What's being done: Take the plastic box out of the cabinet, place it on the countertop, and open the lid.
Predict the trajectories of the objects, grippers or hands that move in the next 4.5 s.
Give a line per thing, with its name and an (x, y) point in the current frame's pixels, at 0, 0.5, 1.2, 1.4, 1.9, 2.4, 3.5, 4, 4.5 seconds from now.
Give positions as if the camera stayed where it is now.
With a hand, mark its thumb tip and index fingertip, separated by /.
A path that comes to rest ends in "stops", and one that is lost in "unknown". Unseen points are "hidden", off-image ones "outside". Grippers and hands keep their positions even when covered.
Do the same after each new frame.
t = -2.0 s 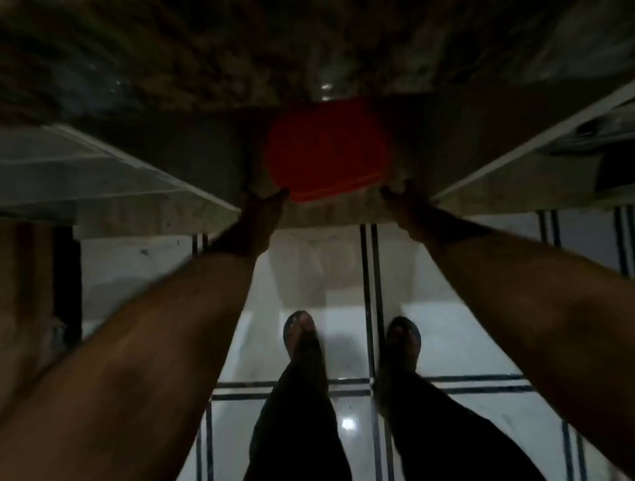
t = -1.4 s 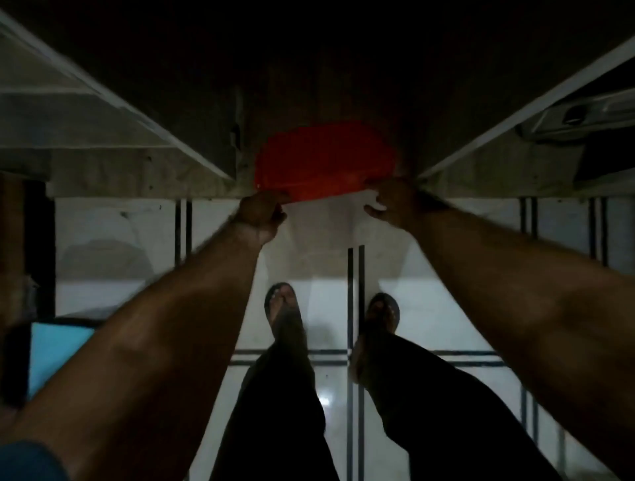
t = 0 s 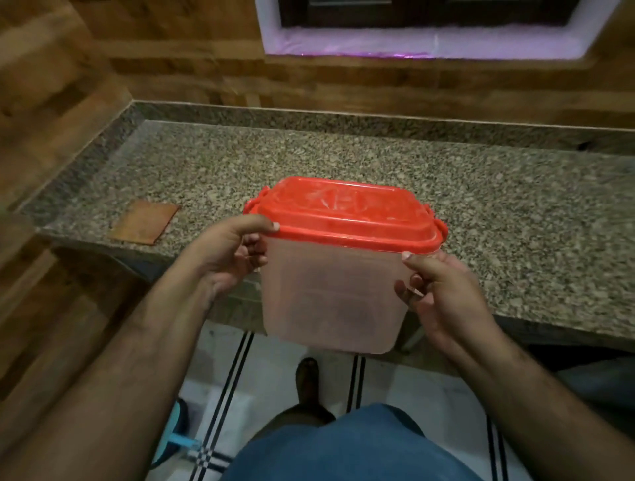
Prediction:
translucent plastic box: (339, 278) (325, 176) (313, 167) (317, 170) (329, 176) (337, 191) (337, 191) (340, 164) (342, 166)
red plastic lid: (345, 211) (334, 131) (322, 128) (326, 130) (333, 136) (337, 149) (338, 52) (417, 6) (454, 163)
left hand: (276, 230)/(271, 220) (288, 173)/(287, 165) (278, 116)/(266, 130) (285, 117)/(280, 143) (274, 132)/(273, 159) (278, 170)/(284, 181) (289, 97)/(254, 84) (376, 193)/(339, 197) (378, 193)/(342, 200)
right hand: (401, 256)/(418, 252) (384, 174)/(389, 179) (392, 144)/(401, 159) (398, 135)/(405, 150) (413, 144)/(408, 162) (408, 180)/(399, 182) (387, 101)/(406, 84) (432, 104)/(452, 67) (431, 218)/(425, 205)

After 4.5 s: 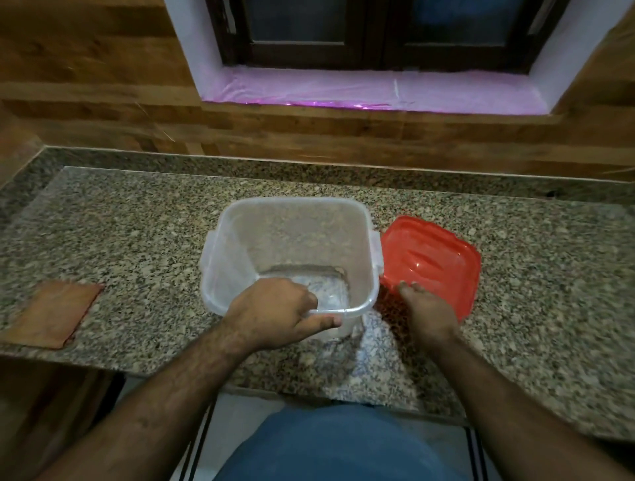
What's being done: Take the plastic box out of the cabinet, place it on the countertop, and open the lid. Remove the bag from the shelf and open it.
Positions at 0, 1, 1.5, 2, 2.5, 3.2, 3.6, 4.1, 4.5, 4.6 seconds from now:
translucent plastic box: (293, 263) (306, 278) stops
red plastic lid: (429, 266) (397, 292) stops
white plastic zipper bag: hidden hidden outside outside outside outside (56, 235) (116, 283) (104, 300) (96, 284)
left hand: (338, 318)/(294, 315) (174, 185)/(166, 209) outside unknown
right hand: (404, 307)/(396, 288) (196, 127)/(229, 143) outside outside outside outside (86, 155)/(90, 161) (141, 223)/(140, 226) (101, 296)/(91, 277) (84, 343)/(71, 315)

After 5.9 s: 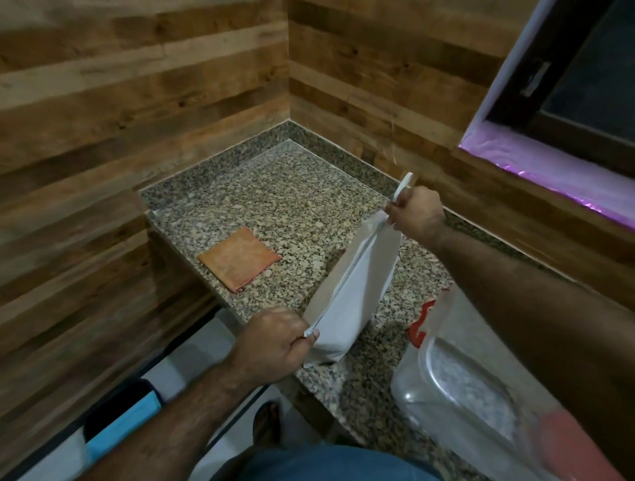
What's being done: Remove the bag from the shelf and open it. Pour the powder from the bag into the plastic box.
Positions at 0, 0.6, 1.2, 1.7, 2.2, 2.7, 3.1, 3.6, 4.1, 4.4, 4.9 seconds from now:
white plastic zipper bag: (357, 283) (350, 281) (353, 279) (388, 216) (560, 143) (569, 231) (630, 199) (599, 212) (593, 253) (609, 272) (614, 302)
left hand: (313, 326)/(292, 341) (326, 305)/(299, 313) (347, 296)/(325, 297) (397, 248)/(349, 256) (434, 32)/(429, 92) (482, 112)/(458, 131) (535, 11)/(539, 38) outside (614, 29)/(621, 69) outside outside
right hand: (385, 206)/(392, 218) (384, 187)/(402, 216) (369, 232)/(376, 248) (402, 151)/(420, 181) outside outside outside outside outside outside outside

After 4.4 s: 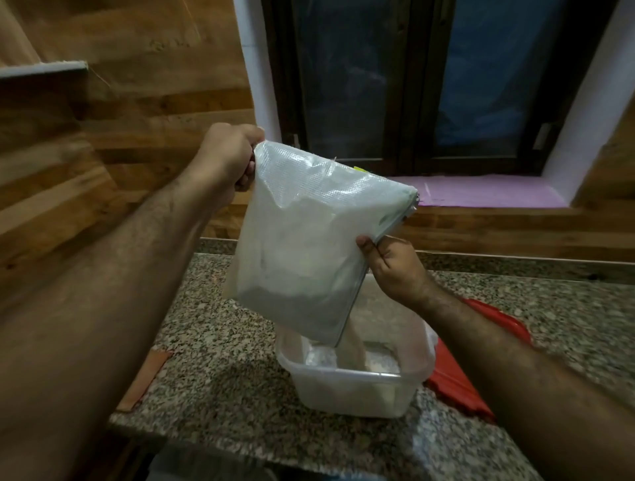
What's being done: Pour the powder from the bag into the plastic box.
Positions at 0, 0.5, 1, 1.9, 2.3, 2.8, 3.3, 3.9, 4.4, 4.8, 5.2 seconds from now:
white plastic zipper bag: (310, 238) (326, 252) (332, 266) (334, 274) (323, 277) (337, 291) (344, 285) (345, 288) (348, 296) (344, 295) (352, 301)
left hand: (260, 136)/(269, 153) (311, 145)/(305, 161) (331, 152)/(326, 167) (318, 175)/(305, 211) (239, 252)/(260, 271) (256, 248)/(259, 262) (264, 198)/(264, 233) (243, 210)/(244, 223) (246, 220)/(258, 225) (278, 214)/(259, 187) (320, 262)/(291, 214)
right hand: (360, 234)/(355, 243) (376, 258)/(383, 292) (397, 266)/(402, 265) (384, 211)/(379, 218) (389, 228)/(380, 233) (418, 249)/(405, 252) (443, 234)/(433, 246) (481, 226)/(439, 263) (347, 248)/(371, 231) (341, 237)/(355, 249) (344, 235)/(355, 246)

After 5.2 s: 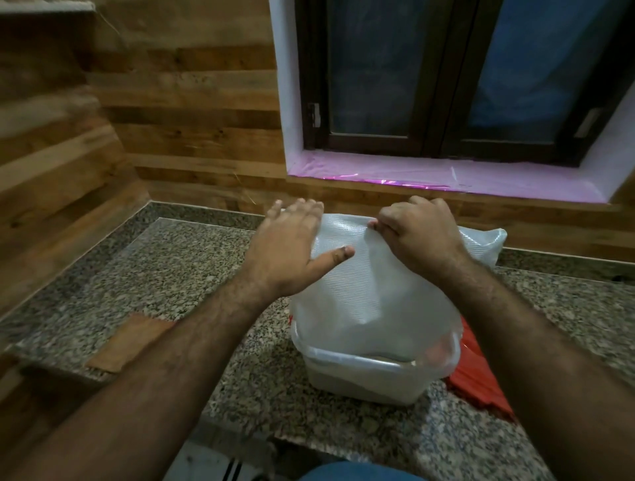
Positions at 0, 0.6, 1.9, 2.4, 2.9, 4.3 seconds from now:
white plastic zipper bag: (377, 288) (378, 286) (369, 284) (365, 256) (374, 250) (323, 210)
left hand: (349, 244)/(318, 190) (359, 261)/(329, 194) (357, 231)/(316, 226) (335, 191)/(295, 204) (341, 182)/(302, 188) (222, 195)/(245, 225)
right hand: (374, 217)/(384, 230) (375, 216)/(386, 225) (385, 212)/(406, 219) (473, 233)/(440, 274) (478, 249)/(449, 285) (425, 226)/(374, 241)

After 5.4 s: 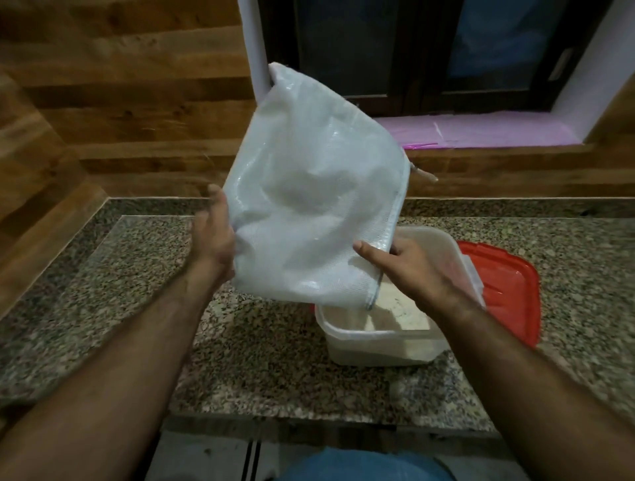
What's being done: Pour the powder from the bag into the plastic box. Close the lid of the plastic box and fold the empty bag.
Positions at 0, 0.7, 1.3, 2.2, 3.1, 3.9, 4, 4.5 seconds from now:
white plastic zipper bag: (316, 193) (360, 213) (375, 224) (322, 220) (198, 310) (219, 325) (221, 325) (197, 324)
left hand: (216, 184)/(250, 209) (318, 132)/(294, 175) (343, 182)/(286, 165) (262, 193)/(228, 221) (150, 322)/(158, 341) (186, 355)/(172, 340) (188, 356)/(174, 338) (219, 306)/(220, 288)
right hand: (355, 241)/(357, 239) (399, 230)/(433, 223) (395, 144)/(411, 157) (424, 177)/(392, 198) (244, 278)/(250, 279) (220, 351)/(245, 318) (224, 355)/(247, 318) (258, 267)/(265, 256)

